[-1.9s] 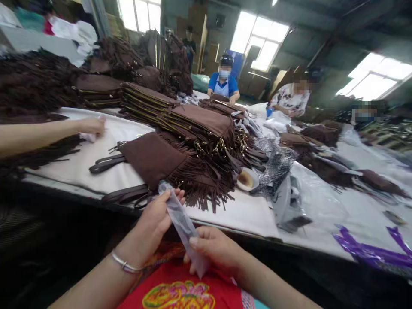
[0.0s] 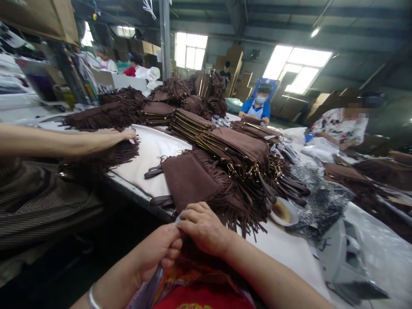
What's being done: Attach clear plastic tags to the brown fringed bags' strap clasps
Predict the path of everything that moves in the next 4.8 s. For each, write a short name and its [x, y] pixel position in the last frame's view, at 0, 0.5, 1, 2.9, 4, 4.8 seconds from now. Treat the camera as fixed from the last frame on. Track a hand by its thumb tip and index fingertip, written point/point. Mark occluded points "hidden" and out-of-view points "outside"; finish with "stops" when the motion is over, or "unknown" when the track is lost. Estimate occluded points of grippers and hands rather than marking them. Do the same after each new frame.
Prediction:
brown fringed suede bag: [190, 180] [184, 186] [184, 186] hidden [185, 186] [186, 187]
long clear plastic sleeve: [154, 279] [171, 241] [157, 265] hidden [173, 230] [172, 250]
left hand: [186, 226]/[181, 235] [180, 247]/[178, 251] [169, 242]/[169, 252] unknown
right hand: [184, 231]/[179, 227] [177, 238]/[174, 237] [173, 240]/[177, 242] [268, 259]/[267, 273] [173, 237]/[176, 246] [181, 244]/[177, 248]

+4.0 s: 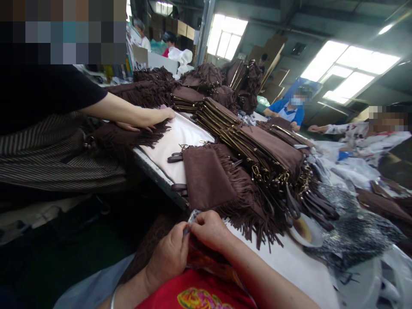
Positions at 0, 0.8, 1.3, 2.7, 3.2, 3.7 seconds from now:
long clear plastic sleeve: [192, 218] [191, 237] [197, 230] [192, 233] [195, 224] [210, 223]
left hand: [187, 235]/[190, 225] [196, 235]/[194, 240] [202, 233]/[196, 253] [193, 231]/[192, 248] [199, 232]/[198, 242] [213, 230]/[210, 250]
right hand: [192, 225]/[194, 234] [199, 233]/[194, 236] [194, 236]/[193, 235] [193, 243]/[194, 235] [207, 218]/[202, 230] [218, 204]/[208, 216]

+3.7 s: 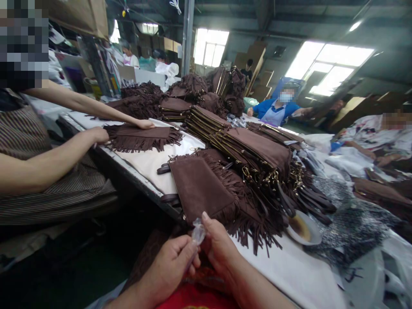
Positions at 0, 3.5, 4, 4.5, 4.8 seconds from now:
brown fringed suede bag: [201, 188] hidden [210, 181] [203, 183] [203, 184]
long clear plastic sleeve: [197, 234] hidden [253, 255] [234, 285] [234, 285]
small clear plastic sleeve: hidden hidden [285, 242] [237, 248] [237, 254]
right hand: [205, 213]/[196, 226] outside [301, 252]/[287, 236] unknown

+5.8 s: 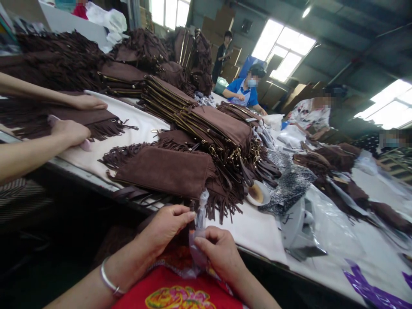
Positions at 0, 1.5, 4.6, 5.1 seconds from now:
small clear plastic sleeve: [198, 245] [186, 223] hidden [182, 218]
left hand: [197, 215]/[194, 220] [196, 205]/[193, 214] unknown
right hand: [196, 239]/[196, 244] [202, 210]/[197, 207] [311, 258]/[316, 267] [186, 223]/[188, 235]

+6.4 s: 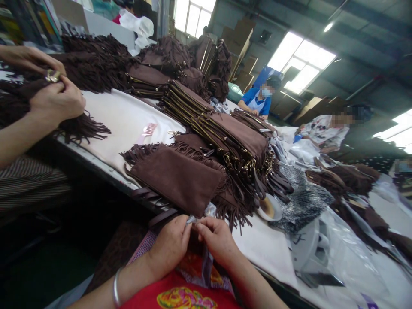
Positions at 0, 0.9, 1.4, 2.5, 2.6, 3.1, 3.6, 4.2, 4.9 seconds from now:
small clear plastic sleeve: [192, 221] [186, 225] [187, 224] [192, 221] [193, 223] [186, 232] [180, 236] [184, 236] [189, 236]
left hand: [188, 224]/[192, 231] [186, 224]/[187, 217] [187, 223]/[188, 216] [189, 223]/[192, 222] [190, 224]/[193, 223] [194, 224]/[186, 233] [187, 231]/[186, 245] [187, 239]/[182, 258] [187, 236]/[188, 246]
right hand: [198, 225]/[197, 234] [180, 267]/[194, 220] [178, 269]/[195, 221] [198, 225]/[197, 232] [198, 227]/[201, 235] [194, 231]/[193, 241] [185, 236]/[188, 243] [192, 236]/[187, 244] [193, 227]/[188, 223]

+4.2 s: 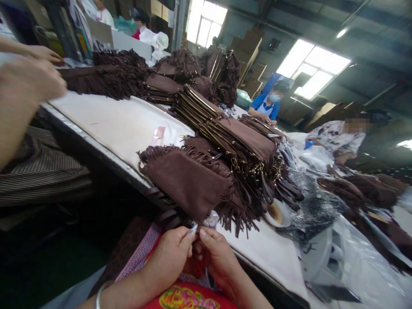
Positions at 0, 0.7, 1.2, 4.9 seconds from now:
left hand: [197, 233]/[191, 250] [198, 229]/[197, 239] [206, 238]/[203, 244] [198, 180]/[196, 181]
right hand: [201, 231]/[196, 239] [202, 221]/[197, 219] [206, 224]/[202, 229] unknown

